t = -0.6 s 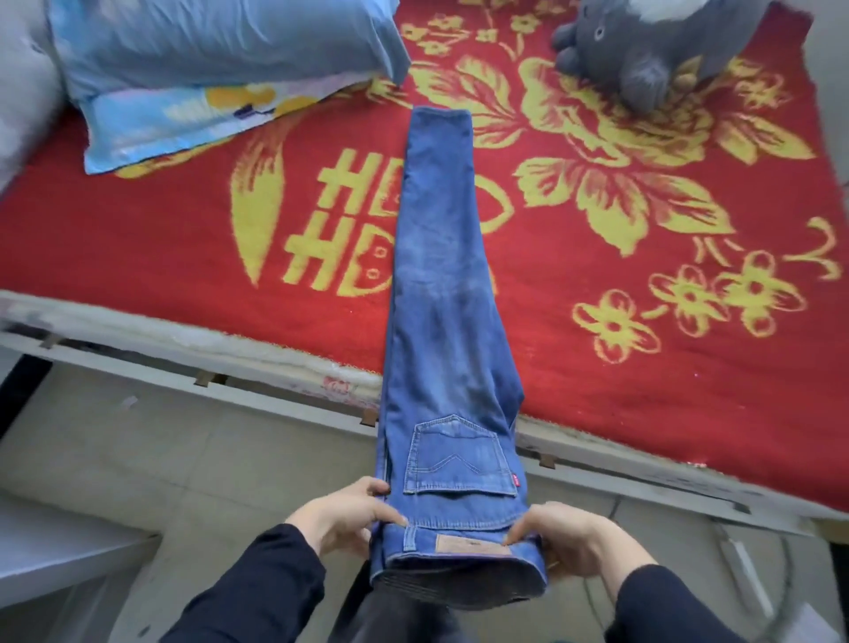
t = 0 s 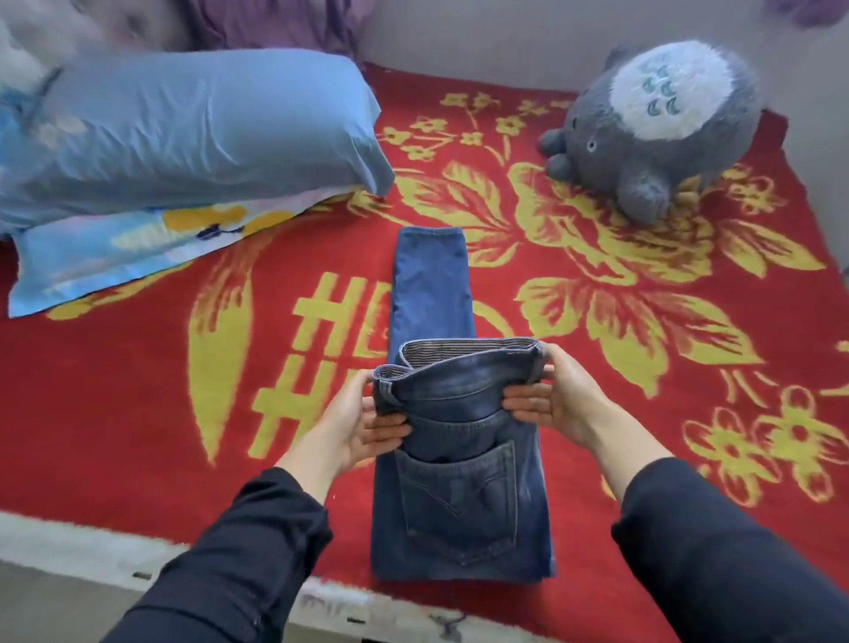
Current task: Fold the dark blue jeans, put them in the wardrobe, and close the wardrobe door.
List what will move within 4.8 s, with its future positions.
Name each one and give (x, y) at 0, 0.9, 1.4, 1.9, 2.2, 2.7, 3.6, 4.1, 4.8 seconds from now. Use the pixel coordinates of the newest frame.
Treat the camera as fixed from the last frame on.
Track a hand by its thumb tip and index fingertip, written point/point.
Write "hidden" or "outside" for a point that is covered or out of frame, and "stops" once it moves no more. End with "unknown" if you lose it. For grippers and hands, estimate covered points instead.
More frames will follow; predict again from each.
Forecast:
dark blue jeans: (458, 451) (439, 344) (437, 348) (459, 437) (455, 411) (453, 410) (439, 532) outside hidden
left hand: (385, 373)/(401, 406) (424, 366)/(413, 329) (419, 464)/(423, 408) (422, 531)/(413, 523) (414, 420)/(405, 417) (423, 351)/(406, 345) (389, 549)/(370, 441) outside outside
right hand: (529, 346)/(509, 375) (452, 361)/(452, 323) (482, 460)/(468, 405) (513, 517)/(518, 523) (492, 406)/(502, 403) (454, 362)/(461, 319) (462, 525)/(443, 501) outside outside

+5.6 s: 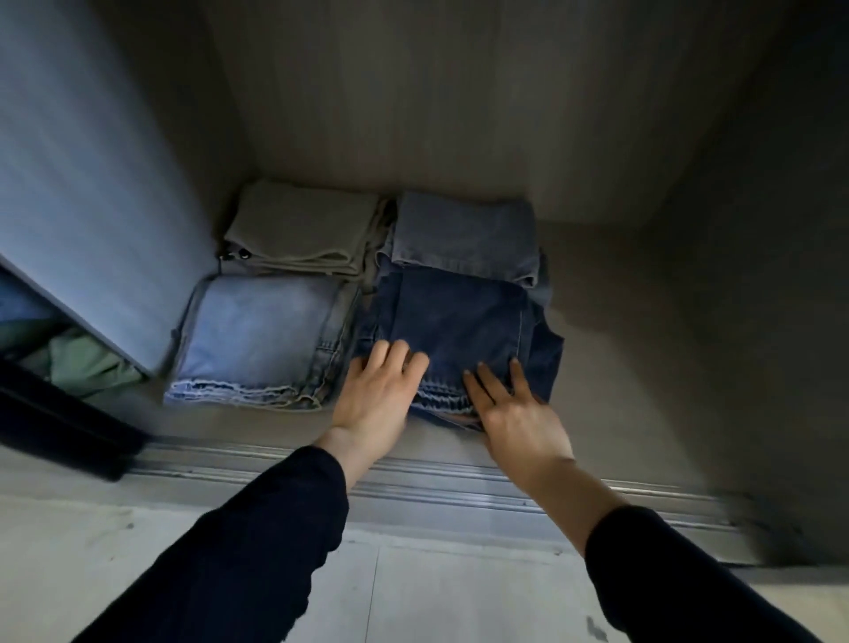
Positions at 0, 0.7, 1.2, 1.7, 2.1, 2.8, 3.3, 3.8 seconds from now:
dark blue jeans: (458, 338) (453, 259) hidden hidden hidden hidden hidden hidden
left hand: (392, 398)/(419, 360) (334, 382)/(363, 330) unknown
right hand: (486, 413)/(468, 361) (445, 388)/(450, 325) unknown

